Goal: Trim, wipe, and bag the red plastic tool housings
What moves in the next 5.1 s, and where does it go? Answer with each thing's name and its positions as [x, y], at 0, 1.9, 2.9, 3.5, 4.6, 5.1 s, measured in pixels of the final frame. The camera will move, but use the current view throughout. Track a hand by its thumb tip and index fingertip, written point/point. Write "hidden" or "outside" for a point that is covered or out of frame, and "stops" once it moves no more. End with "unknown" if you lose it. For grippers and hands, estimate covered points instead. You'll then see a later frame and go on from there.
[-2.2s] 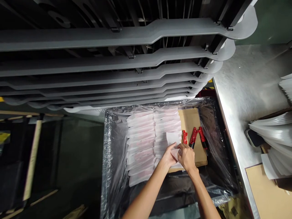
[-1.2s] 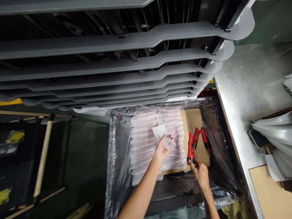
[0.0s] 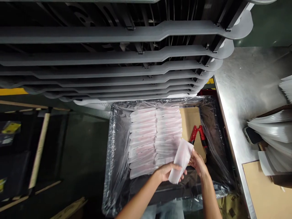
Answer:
white foam sleeve bag: hidden [266, 159] [196, 169] [178, 169] [175, 167] [170, 164]
right hand: [192, 149]/[188, 151] [264, 160]/[266, 161] [196, 179]/[192, 182] [187, 179]/[181, 172] [184, 178]/[185, 173] [182, 182]/[182, 174]

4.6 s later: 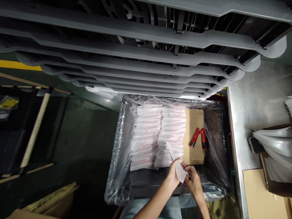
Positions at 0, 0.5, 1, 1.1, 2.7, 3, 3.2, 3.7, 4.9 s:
red and black tool housing: [194, 137] [194, 137] [195, 136] hidden [199, 135] [199, 135] [199, 135] [199, 135] [202, 170]
white foam sleeve bag: [177, 164] [173, 161] [159, 148] [159, 147] [190, 141] [195, 150] [191, 153] [170, 129] [189, 153]
left hand: [180, 158]/[181, 162] [177, 154]/[177, 156] [163, 142]/[166, 142] [162, 140]/[165, 140] unknown
right hand: [185, 175]/[185, 171] [184, 180]/[183, 171] [191, 144]/[194, 144] unknown

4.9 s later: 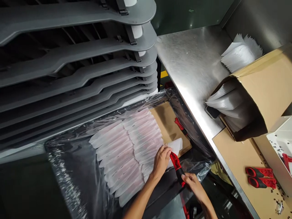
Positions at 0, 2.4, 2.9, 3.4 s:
white foam sleeve bag: [173, 149] [158, 108] stops
left hand: [171, 153]/[173, 153] [160, 172]/[162, 165] [196, 159]/[202, 156] [229, 130]/[233, 129]
right hand: [182, 174]/[187, 184] [169, 128]/[171, 130] [229, 132]/[230, 130] [233, 131]/[228, 129]

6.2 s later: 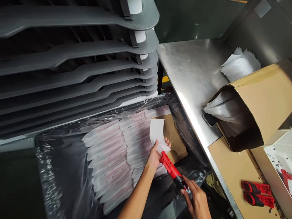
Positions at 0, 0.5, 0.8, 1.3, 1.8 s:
red and black tool housing: [173, 171] [179, 174] [178, 175] [173, 173] [170, 167]
white foam sleeve bag: [158, 135] [164, 138] [164, 141] [165, 149] [170, 165]
left hand: [159, 140]/[165, 138] [165, 144]/[168, 139] [168, 150]/[171, 142] [168, 157]/[173, 153] [174, 169]/[178, 168]
right hand: [183, 189]/[181, 178] [187, 190]/[184, 181] [186, 189]/[183, 179] [182, 180]/[176, 176] [182, 161]/[176, 164]

